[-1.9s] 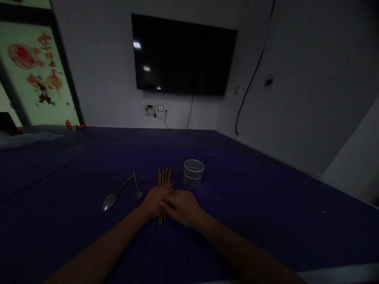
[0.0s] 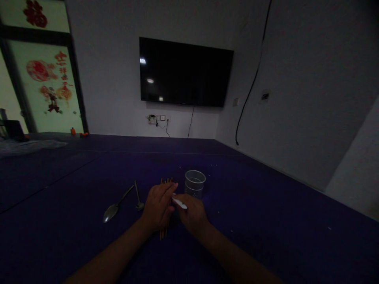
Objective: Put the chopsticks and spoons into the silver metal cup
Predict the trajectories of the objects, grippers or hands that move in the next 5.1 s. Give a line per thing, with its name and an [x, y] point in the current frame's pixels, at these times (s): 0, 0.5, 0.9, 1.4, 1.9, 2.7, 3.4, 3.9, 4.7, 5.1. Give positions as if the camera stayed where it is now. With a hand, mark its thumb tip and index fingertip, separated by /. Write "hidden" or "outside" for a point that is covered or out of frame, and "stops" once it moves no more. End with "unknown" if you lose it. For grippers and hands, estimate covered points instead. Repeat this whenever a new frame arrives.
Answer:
white spoon: [179, 204] [208, 177] [203, 178] [202, 178] [200, 179] [195, 178] [187, 180] [187, 176] stops
small slender metal spoon: [138, 196] [138, 196] [138, 196] [138, 196] [138, 196] [138, 196] [138, 196] [135, 185] [134, 184] [137, 179]
left hand: [173, 209]/[177, 185] [165, 194]/[160, 200] [165, 195]/[160, 201] [165, 196]/[160, 203] [164, 196]/[160, 202] [165, 197]/[160, 201] [165, 197]/[161, 202] [155, 191]/[150, 193] [137, 191]/[139, 189] [137, 189]/[140, 183]
right hand: [179, 205]/[172, 201] [208, 175]/[205, 176] [199, 177]/[199, 180] [198, 178]/[197, 179] [197, 179]/[197, 180] [195, 179]/[192, 178] [193, 181]/[189, 180] [195, 181]/[192, 179] [194, 184]/[190, 177] [179, 199]/[173, 194]

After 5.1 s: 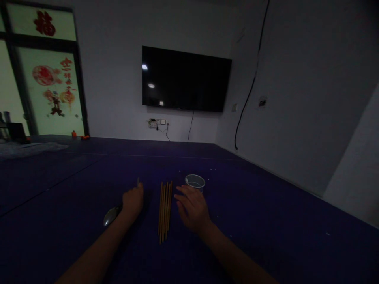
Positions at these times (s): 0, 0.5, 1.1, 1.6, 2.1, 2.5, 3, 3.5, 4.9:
small slender metal spoon: [138, 182] [155, 177] [180, 189] [181, 191] [180, 193] [178, 194] [174, 200] [175, 196] [206, 166]
large metal spoon: [115, 211] [115, 211] [115, 211] [115, 211] [115, 211] [115, 211] [115, 211] [115, 211] [133, 175]
left hand: [137, 193]/[140, 187] [148, 190]/[153, 185] [169, 202]/[174, 195] [169, 202]/[176, 193] [169, 203]/[180, 194] [168, 201]/[175, 193] [168, 205]/[170, 206] unknown
right hand: [179, 203]/[173, 198] [179, 204]/[172, 201] [174, 207]/[170, 208] [177, 202]/[173, 201] [183, 195]/[180, 191] [181, 194]/[182, 193] [179, 200]/[182, 200] [182, 195]/[184, 197] [219, 177]/[217, 169]

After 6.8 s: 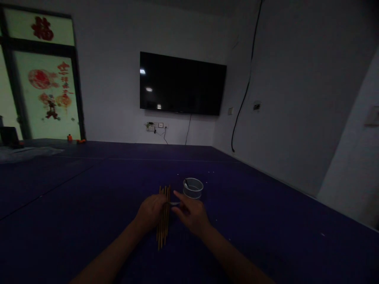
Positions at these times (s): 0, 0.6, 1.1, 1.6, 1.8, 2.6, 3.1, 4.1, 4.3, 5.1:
large metal spoon: [171, 204] [178, 211] [211, 181] [206, 183] [198, 186] [195, 186] [195, 186] [191, 189] [190, 188] [196, 185]
left hand: [164, 205]/[168, 201] [169, 212]/[175, 205] [166, 202]/[170, 197] [163, 201]/[162, 204] [161, 203]/[159, 208] [161, 204]/[159, 209] stops
right hand: [174, 209]/[173, 194] [174, 214]/[168, 202] [212, 197]/[205, 186] [210, 184]/[201, 182] [204, 183]/[197, 183] [198, 185]/[198, 188] [197, 184]/[199, 183] [187, 192]/[187, 186] [189, 191]/[190, 187] [192, 187]/[196, 189]

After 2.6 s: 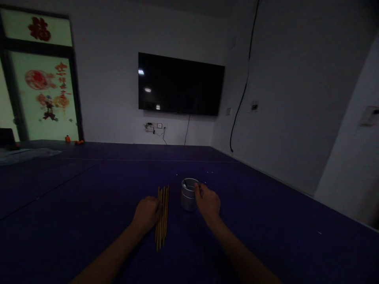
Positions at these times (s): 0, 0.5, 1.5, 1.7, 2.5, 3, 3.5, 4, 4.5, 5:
right hand: [196, 185]/[197, 188] [196, 184]/[198, 184] [186, 192]/[186, 186] [188, 191]/[188, 187] [191, 187]/[194, 189] [189, 189]/[192, 192] [190, 189]/[196, 184] [180, 210]/[179, 204] [168, 216]/[173, 222] [165, 222]/[169, 225]

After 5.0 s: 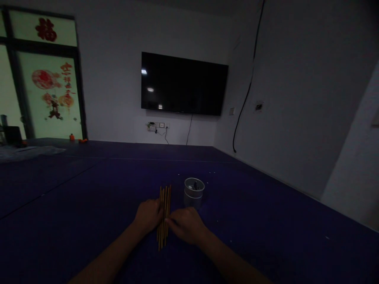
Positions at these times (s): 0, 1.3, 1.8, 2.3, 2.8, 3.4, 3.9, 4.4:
right hand: [167, 221]/[171, 225] [168, 219]/[172, 223] [167, 221]/[171, 223] [164, 228]/[166, 225] stops

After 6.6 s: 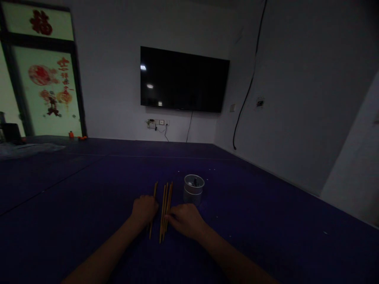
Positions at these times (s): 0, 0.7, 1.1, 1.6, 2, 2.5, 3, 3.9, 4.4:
few wooden chopsticks: [153, 208] [151, 208] [172, 192] [171, 196] [180, 196] [218, 188] [229, 178] [232, 177] [228, 183]
left hand: [155, 202]/[152, 206] [155, 203]/[151, 206] [167, 200]/[166, 202] [167, 202]/[166, 205] [172, 205]/[171, 207] [173, 207]/[175, 205] [169, 209]/[169, 210] stops
right hand: [166, 218]/[170, 220] [167, 217]/[170, 219] [171, 212]/[171, 211] [173, 213]/[169, 208] [174, 202]/[173, 208] [207, 191]/[197, 191] [219, 181]/[210, 180] [220, 180]/[213, 179] [213, 185]/[207, 184]

